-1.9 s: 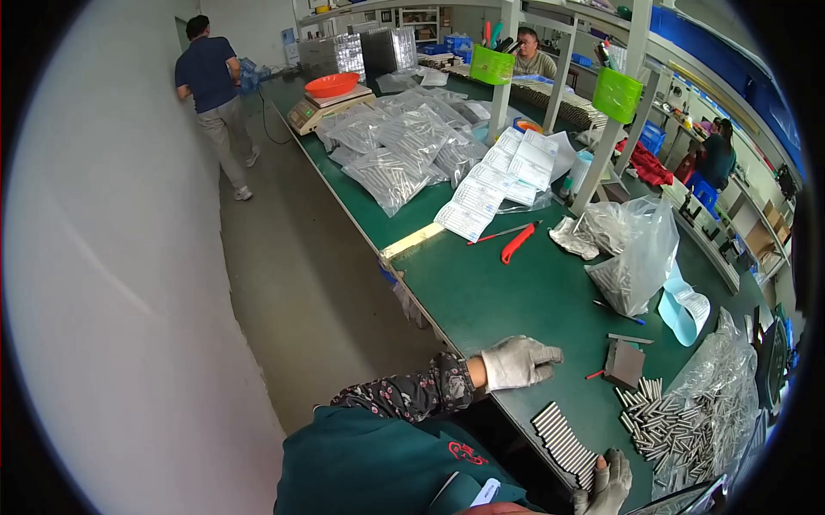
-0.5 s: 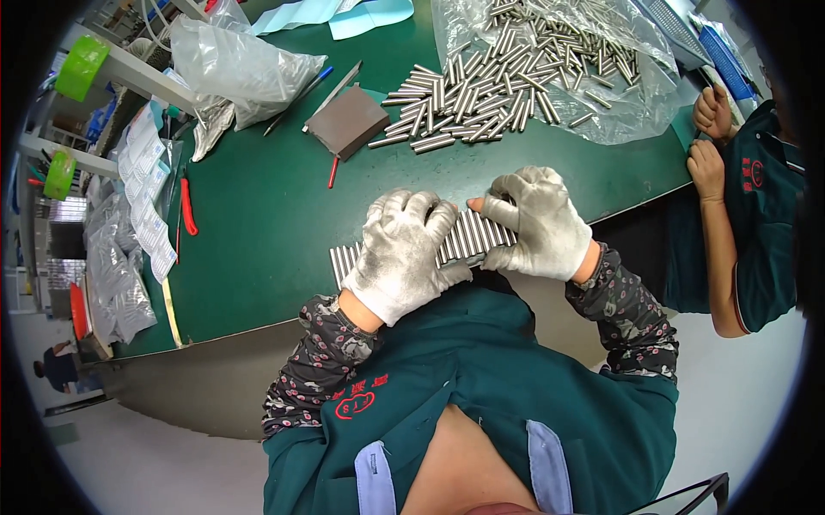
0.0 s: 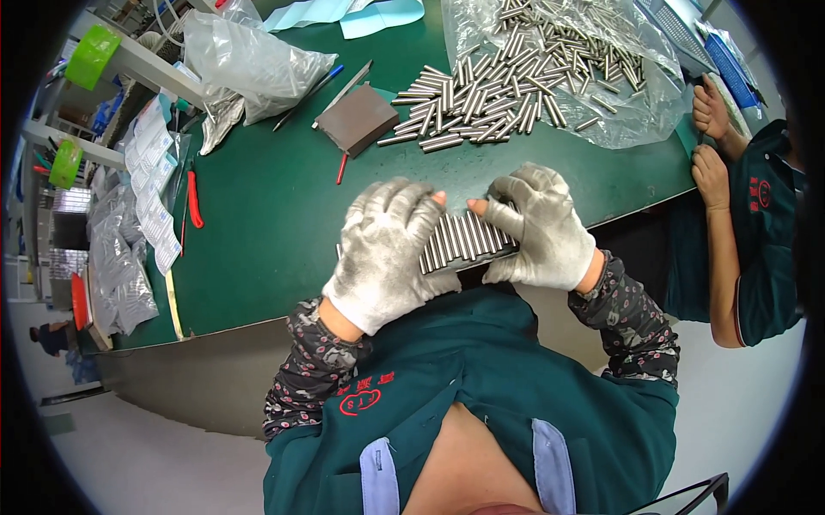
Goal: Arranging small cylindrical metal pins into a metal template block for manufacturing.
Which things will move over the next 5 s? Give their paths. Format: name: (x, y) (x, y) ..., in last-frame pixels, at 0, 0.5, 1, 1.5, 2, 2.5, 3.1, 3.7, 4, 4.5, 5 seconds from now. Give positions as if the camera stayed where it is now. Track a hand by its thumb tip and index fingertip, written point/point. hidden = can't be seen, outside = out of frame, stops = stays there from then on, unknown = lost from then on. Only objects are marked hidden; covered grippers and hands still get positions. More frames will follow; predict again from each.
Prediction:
bunch of cylindrical metal pins: (445, 242) (439, 244) (451, 240) (460, 238) (465, 239) (413, 253) (433, 251) (422, 263) (430, 263) (432, 262) (444, 253)
left hand: (445, 283)/(443, 202) (439, 275)/(438, 217) (455, 281)/(447, 204) (470, 269)/(460, 207) (466, 277)/(475, 202) (497, 281)/(496, 209) (437, 289)/(424, 211) (410, 309)/(405, 236) (407, 312)/(410, 246) (403, 315)/(422, 267) (392, 305)/(401, 260)
right hand: (480, 282)/(478, 206) (471, 323)/(465, 267) (500, 272)/(515, 199) (495, 267)/(498, 202) (519, 262)/(529, 191) (530, 255)/(540, 207) (491, 271)/(471, 197) (483, 279)/(457, 210) (483, 279)/(459, 214) (482, 280)/(457, 215) (469, 79)/(446, 16)

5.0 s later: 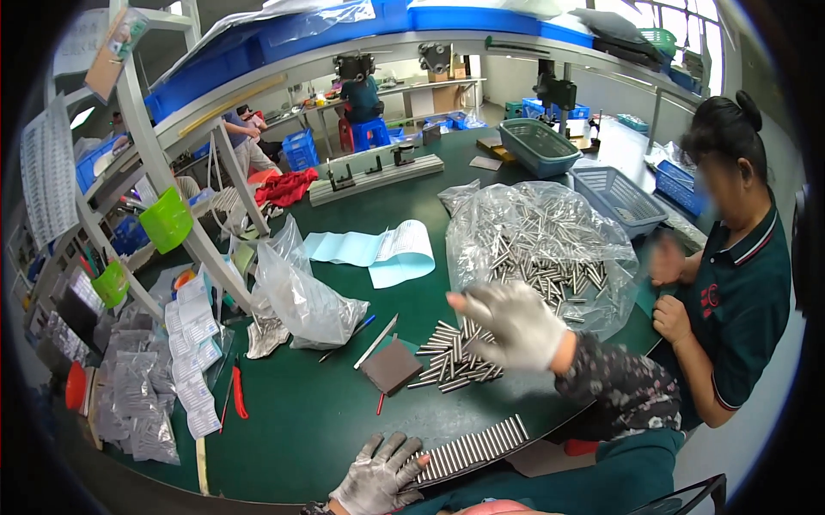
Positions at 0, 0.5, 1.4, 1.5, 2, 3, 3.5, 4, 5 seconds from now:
right hand: (474, 342)/(458, 294) (462, 171)/(460, 157) (467, 177)/(462, 160) (458, 191)/(448, 173) (486, 455)/(465, 420) (484, 466)/(466, 434) (485, 464)/(464, 433) unknown

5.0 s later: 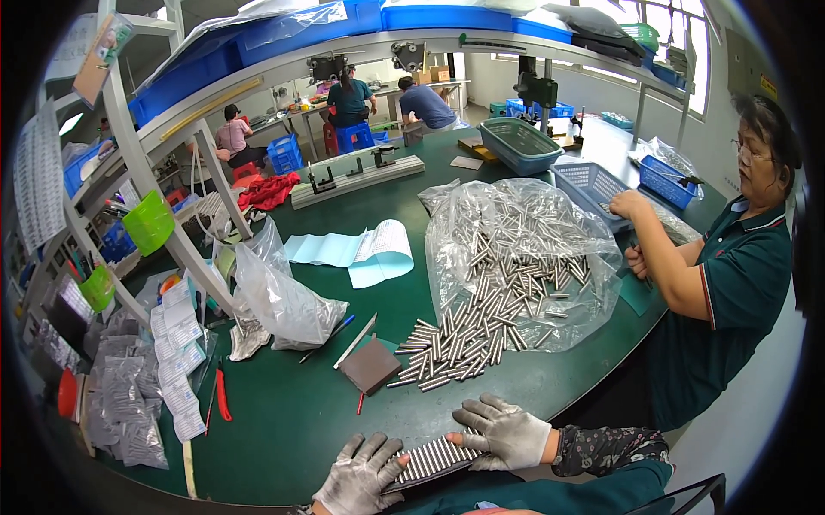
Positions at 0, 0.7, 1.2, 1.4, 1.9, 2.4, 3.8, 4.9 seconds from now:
left hand: (397, 499)/(402, 462) (401, 503)/(405, 465) (404, 501)/(408, 447) (425, 501)/(427, 445) (437, 484)/(427, 429) (434, 481)/(429, 433) (367, 477)/(344, 460) (370, 476)/(354, 465)
right hand: (470, 466)/(450, 436) (472, 470)/(450, 440) (476, 471)/(452, 425) (473, 479)/(446, 436) (460, 471)/(446, 428) (459, 469)/(444, 432) (525, 417)/(496, 383) (472, 440)/(465, 412)

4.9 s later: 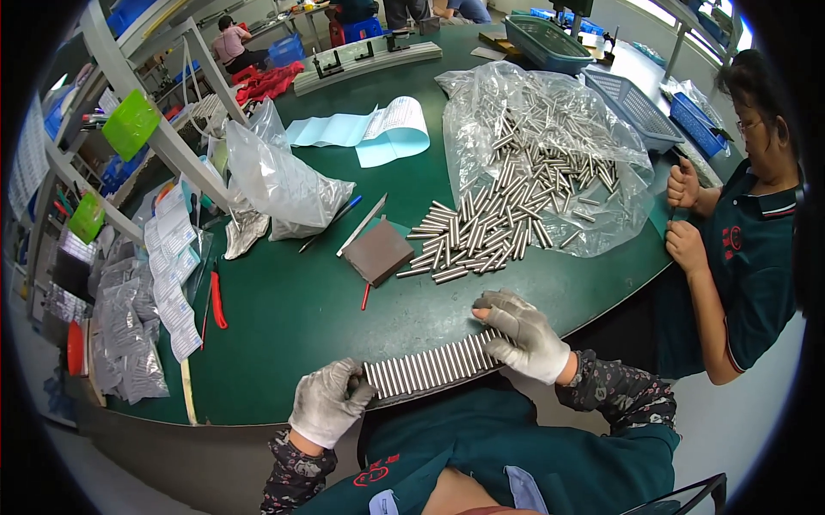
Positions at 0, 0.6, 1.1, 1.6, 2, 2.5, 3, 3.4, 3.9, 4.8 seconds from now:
bunch of cylindrical metal pins: (431, 368) (431, 377) (431, 364) (397, 379) (391, 378) (390, 386) (389, 396) (394, 404) (401, 414) hidden
left hand: (374, 388)/(357, 374) (388, 393)/(369, 382) (410, 433)/(421, 372) (378, 428)/(363, 373) (363, 409)/(346, 379) (407, 399)/(396, 384) (386, 430)/(413, 418) (385, 401)/(434, 379) (428, 420)/(433, 407) (448, 455)/(462, 430)
right hand: (488, 350)/(482, 316) (482, 358)/(477, 324) (449, 427)/(432, 376) (427, 414)/(416, 358) (422, 377)/(419, 335) (395, 384)/(383, 355) (399, 388)/(393, 383) (407, 416)/(396, 405) (413, 412)/(384, 393) (412, 484)/(381, 458)

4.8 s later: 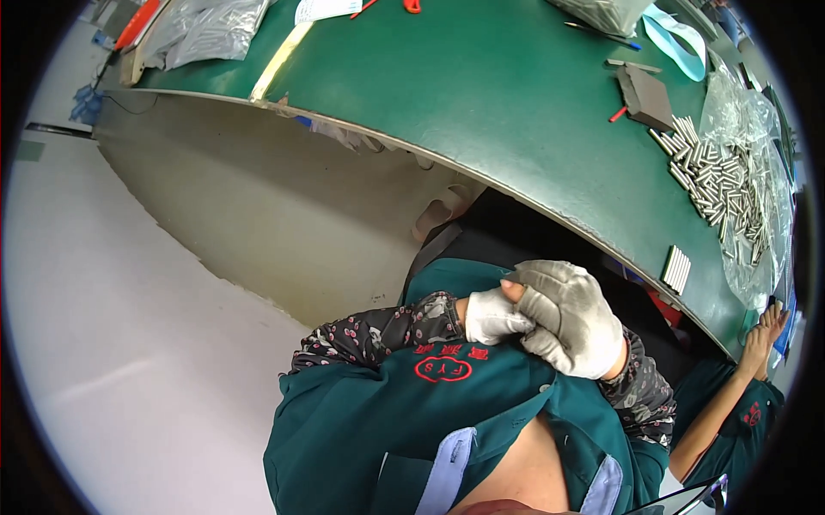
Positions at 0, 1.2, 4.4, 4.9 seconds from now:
bunch of cylindrical metal pins: hidden (456, 228) (535, 94) (534, 89)
brown rectangular block: (646, 98) (646, 98) (611, 78) (637, 72)
left hand: (539, 331)/(559, 314) (472, 245)/(471, 200) (557, 125)/(558, 83) (556, 122)/(552, 88)
right hand: (525, 344)/(513, 287) (485, 239)/(475, 212) (621, 95)/(620, 68) (615, 109)/(619, 68)

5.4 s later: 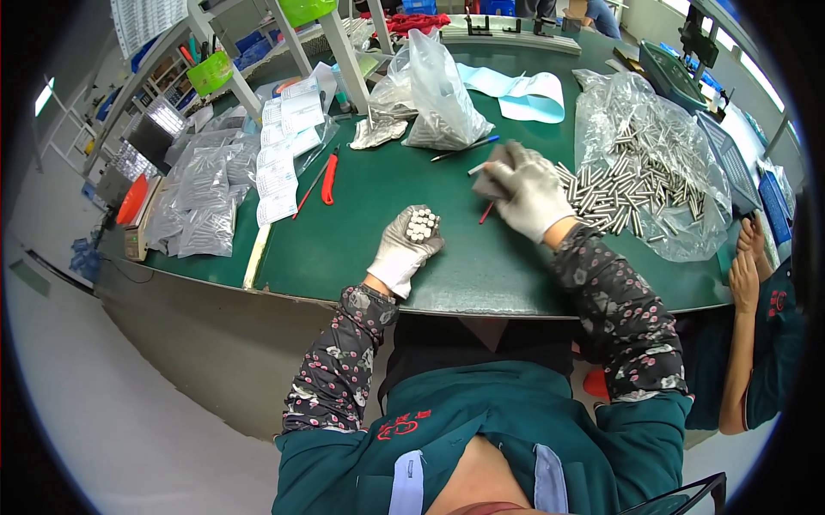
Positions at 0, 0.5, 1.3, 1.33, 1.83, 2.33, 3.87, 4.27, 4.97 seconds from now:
bunch of cylindrical metal pins: (420, 225) (412, 230) (383, 242) (375, 253) (333, 415) (446, 379) hidden (401, 379) (373, 361)
left hand: (442, 244)/(431, 217) (434, 243)/(423, 220) (415, 251)/(401, 239) (410, 259)/(395, 246) (353, 401)/(345, 403) (463, 378)/(439, 366) unknown
right hand: (493, 207)/(483, 178) (490, 221)/(489, 176) (470, 215)/(460, 171) (459, 219)/(451, 177) (375, 403)/(380, 392) (515, 341)/(520, 338) (528, 315)/(535, 313) (443, 363)/(443, 363) (388, 334)/(390, 332)

